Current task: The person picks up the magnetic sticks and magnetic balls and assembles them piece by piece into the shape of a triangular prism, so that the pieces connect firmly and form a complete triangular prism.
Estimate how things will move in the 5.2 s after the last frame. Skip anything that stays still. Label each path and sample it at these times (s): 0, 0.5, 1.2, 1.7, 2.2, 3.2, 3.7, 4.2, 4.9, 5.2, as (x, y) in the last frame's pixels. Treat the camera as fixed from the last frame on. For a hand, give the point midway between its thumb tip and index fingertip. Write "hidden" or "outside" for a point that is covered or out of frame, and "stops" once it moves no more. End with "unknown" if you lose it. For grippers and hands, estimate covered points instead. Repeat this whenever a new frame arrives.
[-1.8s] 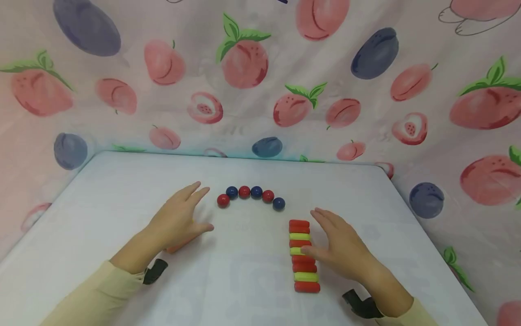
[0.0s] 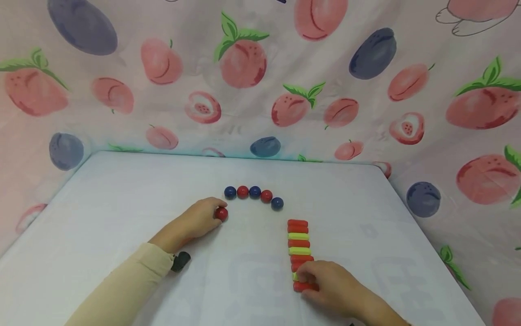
red magnetic ball: (221, 214) (223, 218) (225, 221) (229, 223) (238, 230) (248, 240) (248, 241) (242, 242) hidden hidden
red magnetic stick: (304, 287) (303, 291) (289, 294) (282, 272) (279, 252) (273, 242) (268, 243) (263, 242) (253, 244) (241, 237)
left hand: (225, 213) (226, 217) (229, 221) (233, 223) (242, 231) (251, 240) (253, 242) (248, 242) (253, 246) (242, 240)
right hand: (299, 288) (296, 291) (282, 296) (275, 273) (272, 254) (268, 243) (265, 245) (267, 244) (262, 245) (270, 237)

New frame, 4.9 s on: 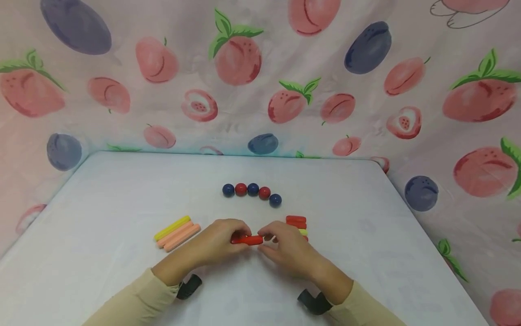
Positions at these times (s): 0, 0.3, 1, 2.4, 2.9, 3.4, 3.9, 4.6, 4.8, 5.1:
red magnetic stick: (251, 241) (238, 234) (230, 227) (228, 227) (227, 228) (228, 229) (228, 229) (230, 230) stops
blue magnetic ball: (275, 200) (275, 200) (275, 200) (276, 207) (276, 211) (277, 213) (263, 218) (253, 223) (250, 223) (248, 224)
left hand: (251, 243) (240, 237) (232, 230) (229, 231) (229, 231) (229, 232) (229, 232) (232, 233) stops
right hand: (260, 241) (268, 233) (279, 208) (278, 206) (276, 210) (275, 213) (262, 218) (253, 222) (250, 223) (248, 225)

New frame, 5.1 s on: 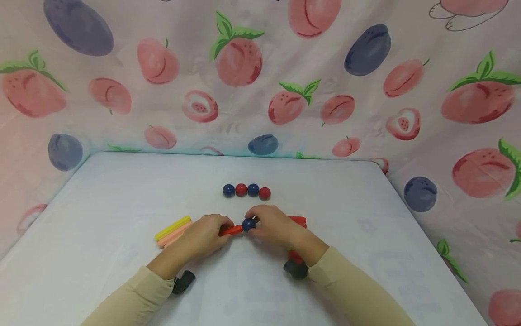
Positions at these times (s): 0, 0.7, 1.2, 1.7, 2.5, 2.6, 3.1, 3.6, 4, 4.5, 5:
red magnetic stick: (233, 231) (231, 231) (224, 234) (221, 235) hidden hidden hidden hidden hidden hidden hidden
blue magnetic ball: (248, 225) (244, 227) (235, 228) (232, 231) stops
yellow-green magnetic stick: (302, 272) (302, 272) (302, 272) (302, 272) (302, 272) (302, 272) (302, 272) (301, 271) (301, 272) (293, 280) (291, 281)
right hand: (248, 225) (246, 226) (253, 223) (272, 225) (287, 246) (287, 248) (291, 257) (294, 271) (295, 275) (287, 281) (285, 283)

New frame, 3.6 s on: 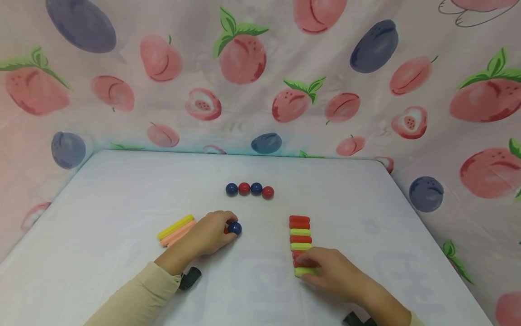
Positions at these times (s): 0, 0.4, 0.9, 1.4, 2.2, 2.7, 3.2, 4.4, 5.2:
yellow-green magnetic stick: (305, 272) (305, 273) (296, 281) (295, 282) (286, 259) (278, 249) (268, 242) (252, 236) (249, 231)
right hand: (297, 271) (299, 275) (291, 282) (288, 284) (279, 259) (272, 249) (265, 243) (251, 236) (254, 230)

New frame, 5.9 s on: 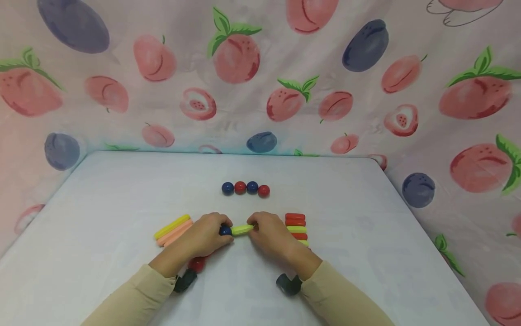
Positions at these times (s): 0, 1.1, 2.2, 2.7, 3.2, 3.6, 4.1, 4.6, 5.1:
red magnetic ball: (196, 264) (216, 280) (211, 278) (210, 278) (210, 278) (210, 278) (209, 278) (210, 278) (216, 277)
yellow-green magnetic stick: (243, 229) (238, 233) (232, 229) stops
red magnetic ball: (264, 191) (264, 191) (263, 191) (266, 199) (267, 206) (262, 214) (253, 223) (250, 227) (250, 228)
right hand: (249, 227) (245, 230) (265, 193) (265, 194) (266, 205) (261, 212) (252, 222) (249, 227) (249, 228)

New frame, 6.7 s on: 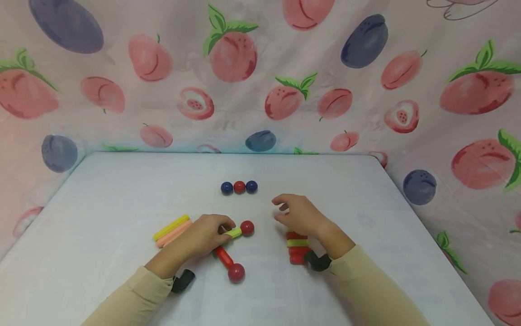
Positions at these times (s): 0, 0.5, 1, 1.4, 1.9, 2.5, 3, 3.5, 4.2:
red magnetic stick: (295, 215) (295, 215) (294, 214) (294, 213) (277, 216) (262, 231) (260, 233) (255, 237) (248, 244)
right hand: (274, 210) (291, 208) (294, 209) (292, 210) (274, 216) (259, 231) (258, 232) (255, 237) (250, 242)

